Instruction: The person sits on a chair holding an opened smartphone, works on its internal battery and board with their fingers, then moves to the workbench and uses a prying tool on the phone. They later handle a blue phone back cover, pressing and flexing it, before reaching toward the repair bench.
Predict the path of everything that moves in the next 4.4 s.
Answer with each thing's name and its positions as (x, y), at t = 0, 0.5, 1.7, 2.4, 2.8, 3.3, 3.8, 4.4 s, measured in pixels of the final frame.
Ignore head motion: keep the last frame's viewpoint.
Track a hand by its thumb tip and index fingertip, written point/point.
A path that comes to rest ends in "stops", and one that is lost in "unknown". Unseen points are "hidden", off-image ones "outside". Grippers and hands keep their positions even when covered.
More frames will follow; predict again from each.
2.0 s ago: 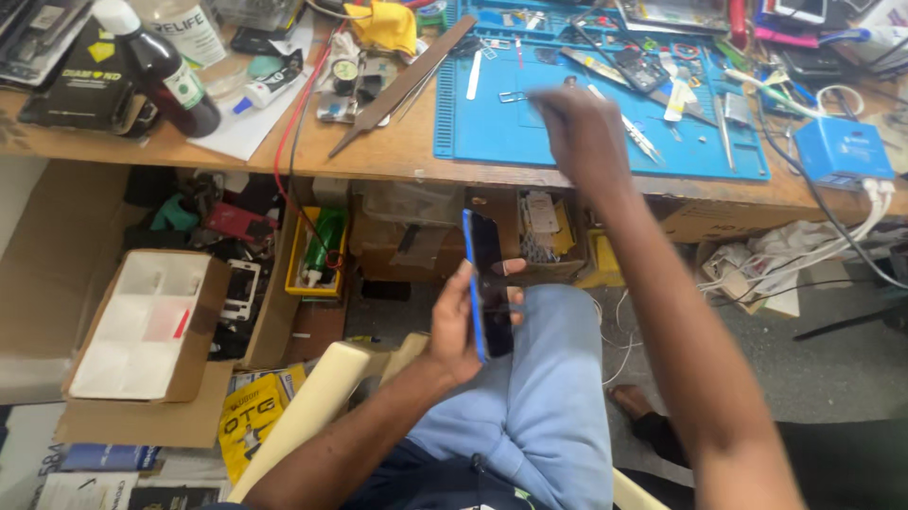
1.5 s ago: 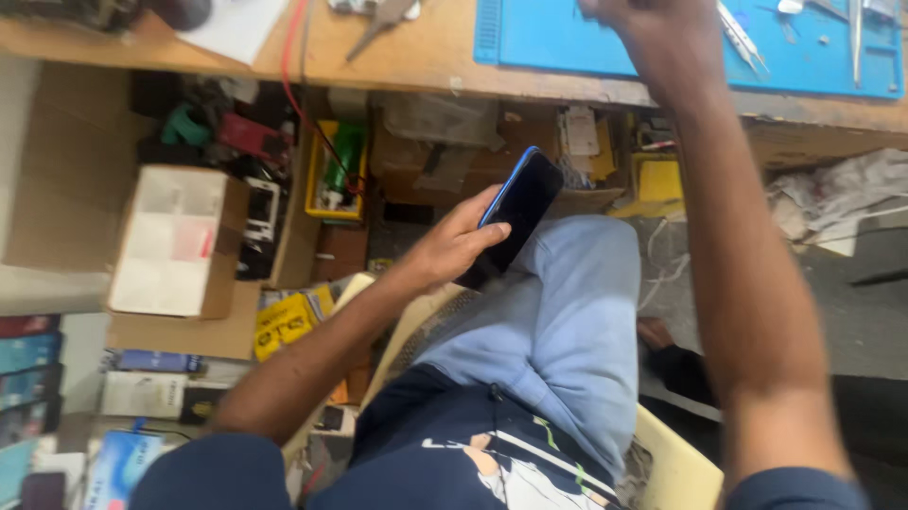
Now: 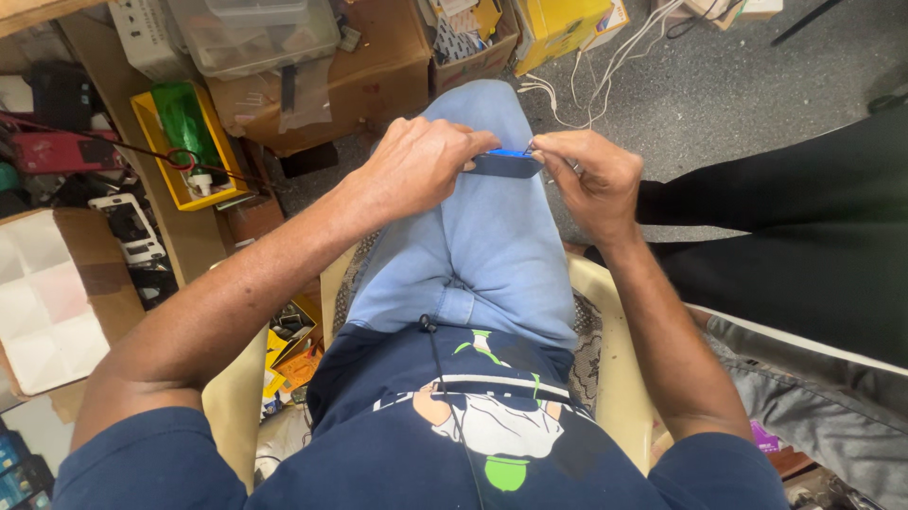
blue smartphone: (497, 162) (493, 163) (497, 162) (516, 161) (524, 166) (519, 170) (522, 174) (507, 163)
left hand: (454, 159)/(493, 142) (456, 158)/(493, 145) (481, 164)/(488, 144) (506, 158)/(507, 145) (522, 165)/(527, 150) (517, 174)/(518, 156) (521, 183)/(523, 162) (519, 170)/(514, 135)
right hand: (539, 153)/(539, 137) (520, 173)/(526, 151) (522, 174)/(527, 155) (523, 168)/(532, 151) (528, 172)/(540, 157) (545, 181)/(544, 159) (561, 184)/(537, 167) (543, 171)/(548, 159)

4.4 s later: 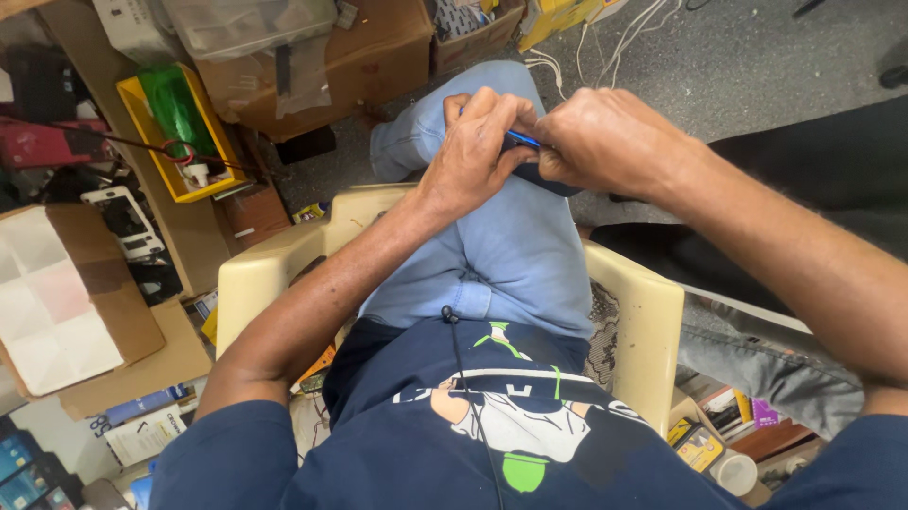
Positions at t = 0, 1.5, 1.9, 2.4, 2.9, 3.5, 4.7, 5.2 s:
blue smartphone: (522, 147) (543, 119) (548, 139) (531, 147) (682, 77) outside hidden hidden
left hand: (535, 154)/(532, 118) (496, 125)/(503, 93) (530, 146)/(537, 101) (507, 151)/(518, 128) (470, 117)/(444, 22) (521, 179)/(525, 133) unknown
right hand: (560, 155)/(565, 142) (562, 144)/(571, 125) (577, 139)/(586, 120) (550, 160)/(554, 139) (691, 141)/(702, 141) outside unknown

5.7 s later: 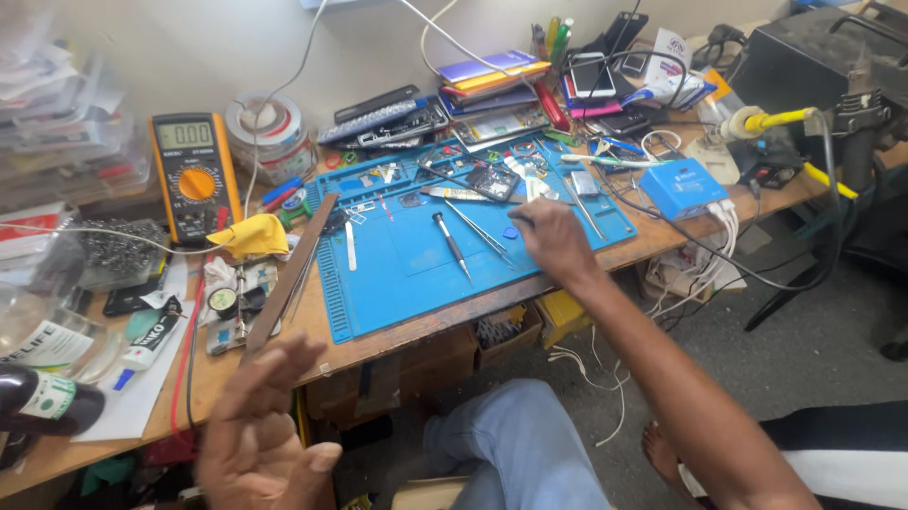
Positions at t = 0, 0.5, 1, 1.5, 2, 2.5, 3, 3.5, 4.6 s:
black phone board cover: (491, 181) (491, 181) (492, 180) (424, 100) (410, 124) (410, 124) (410, 124) (410, 124) hidden
left hand: (336, 441)/(270, 361) (370, 462)/(338, 407) (383, 444)/(350, 400) (351, 330)/(312, 286) (361, 324)/(325, 277) (313, 289)/(291, 263) (186, 178)/(193, 184) (195, 182)/(194, 181) (190, 165)/(179, 170)
right hand: (513, 234)/(511, 225) (538, 177)/(542, 176) (498, 212)/(495, 148) (442, 131)/(429, 66) (418, 127)/(405, 83) (473, 238)/(472, 207) (482, 229)/(480, 201) (481, 235)/(479, 207) (490, 224)/(487, 203)

